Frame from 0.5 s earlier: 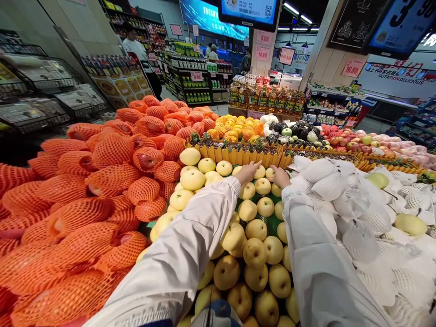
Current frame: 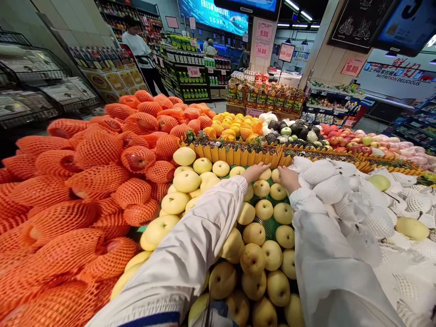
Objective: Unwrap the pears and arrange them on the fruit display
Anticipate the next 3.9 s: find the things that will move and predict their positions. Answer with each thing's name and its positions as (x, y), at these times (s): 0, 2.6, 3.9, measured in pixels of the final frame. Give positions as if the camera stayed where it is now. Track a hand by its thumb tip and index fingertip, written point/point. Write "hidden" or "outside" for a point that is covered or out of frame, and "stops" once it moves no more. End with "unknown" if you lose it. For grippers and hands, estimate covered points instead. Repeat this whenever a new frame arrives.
right hand: (276, 180)/(279, 172) outside/(328, 323) outside

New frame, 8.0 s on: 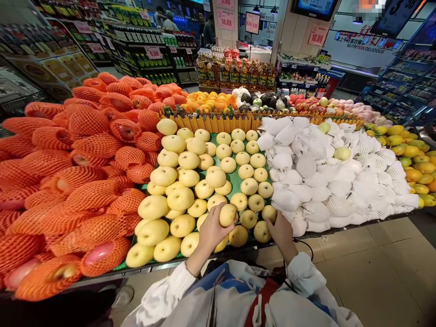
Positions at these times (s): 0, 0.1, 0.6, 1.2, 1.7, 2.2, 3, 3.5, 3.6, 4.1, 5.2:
large yellow pear: (228, 215) (227, 214) (220, 211) (223, 208) (223, 208) (224, 208) (224, 208) (224, 207) (223, 208) (207, 202) (193, 204)
yellow pear: (262, 232) (262, 232) (262, 232) (262, 232) (262, 232) (262, 232) (264, 231) (272, 230) (271, 231) (268, 228) (267, 227)
left hand: (233, 219)/(225, 203) (233, 218)/(223, 203) (228, 211)/(215, 204) (232, 210)/(219, 202) (232, 209)/(219, 201) (233, 209)/(220, 201) (233, 210)/(220, 202) (232, 209)/(220, 201) (232, 209)/(220, 201) (214, 204)/(206, 194) (199, 201)/(191, 195)
right hand: (268, 218)/(276, 214) (272, 220)/(276, 212) (278, 218)/(271, 207) (274, 220)/(269, 206) (270, 219)/(271, 202) (271, 216)/(265, 202) (261, 239)/(272, 228) (273, 243)/(275, 226) (273, 245)/(275, 226) (264, 237)/(272, 222) (249, 190)/(252, 184)

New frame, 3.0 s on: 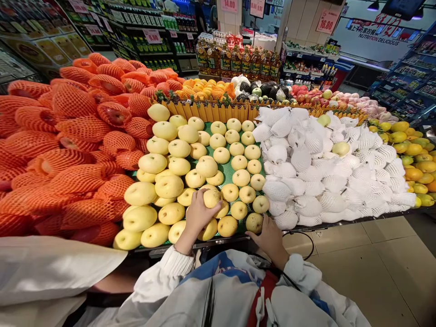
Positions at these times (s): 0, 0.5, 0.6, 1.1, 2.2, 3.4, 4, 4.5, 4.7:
large yellow pear: (212, 198) (212, 197) (211, 197) (193, 190) (178, 191) (166, 184) (190, 200) (179, 203) (177, 203)
left hand: (221, 200)/(209, 191) (220, 199)/(209, 191) (220, 199)/(209, 191) (200, 193)/(193, 183) (184, 189)/(177, 182) (167, 182)/(164, 174) (192, 200)/(192, 187) (178, 204)/(180, 190) (177, 203)/(179, 189)
right hand: (249, 231)/(262, 220) (261, 235)/(265, 219) (261, 236)/(265, 218) (253, 228)/(262, 215) (240, 181)/(243, 175) (232, 200)/(231, 196) (227, 209)/(242, 208) (234, 214)/(245, 201) (236, 215)/(237, 199)

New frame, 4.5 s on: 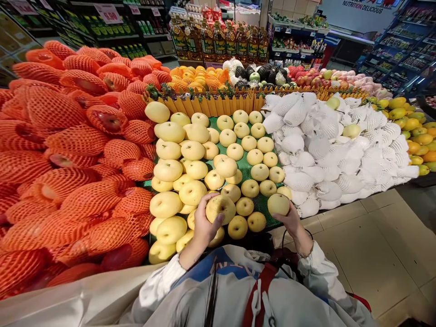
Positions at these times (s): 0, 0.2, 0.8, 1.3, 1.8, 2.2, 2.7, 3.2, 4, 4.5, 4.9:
large yellow pear: (220, 210) (219, 210) (219, 209) (215, 212) (216, 211) (215, 211) (209, 211) (214, 211) (212, 209) (202, 214) (206, 206)
yellow pear: (278, 204) (267, 203) stops
yellow pear: (256, 222) (256, 222) (256, 222) (255, 221) (255, 221) (258, 222) (267, 224) (256, 221) stops
left hand: (221, 211)/(216, 196) (221, 211)/(215, 196) (222, 211)/(214, 196) (217, 213)/(211, 199) (217, 213)/(212, 198) (216, 213)/(210, 197) (212, 213)/(205, 198) (215, 213)/(209, 197) (215, 210)/(206, 196) (202, 214)/(194, 203) (207, 205)/(199, 195)
right hand: (271, 211)/(275, 196) (268, 211)/(265, 195) (274, 208)/(263, 200) (251, 230)/(260, 220) (256, 236)/(256, 218) (260, 232)/(257, 220) (268, 234)/(265, 217) (255, 232)/(255, 211) (261, 174)/(263, 166) (260, 177)/(258, 167) (248, 188)/(242, 188)

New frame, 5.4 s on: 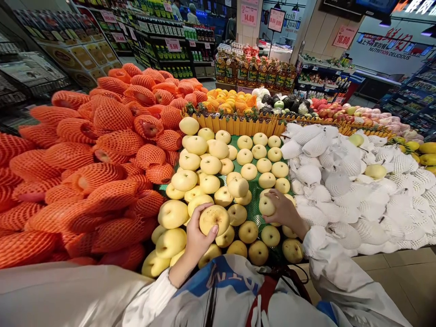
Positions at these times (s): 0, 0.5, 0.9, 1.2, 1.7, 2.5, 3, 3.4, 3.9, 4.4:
large yellow pear: (214, 221) (213, 218) (208, 216) (210, 209) (201, 211) (237, 230) (237, 234) stops
yellow pear: (267, 204) (256, 211) stops
yellow pear: (238, 186) (238, 186) (238, 186) (238, 185) (253, 182) (253, 183) (256, 183) (252, 186) (247, 189) (248, 193)
yellow pear: hidden hidden hidden hidden (242, 195) (242, 195) (244, 195) (240, 192) (228, 183) (220, 181)
left hand: (217, 220)/(211, 206) (217, 218)/(210, 206) (207, 213)/(204, 204) (206, 205)/(206, 197) (196, 206)/(198, 198) (237, 251)/(238, 223) (246, 207)/(245, 191) (241, 204)/(238, 187) (231, 194)/(224, 179) (226, 190)/(214, 172)
right hand: (263, 217)/(262, 197) (260, 217)/(248, 206) (260, 219)/(251, 204) (237, 193)/(243, 176) (250, 192)/(250, 175) (250, 193)/(251, 174) (254, 193)/(252, 176) (254, 195)/(250, 178) (250, 198)/(250, 182) (261, 219)/(252, 199)

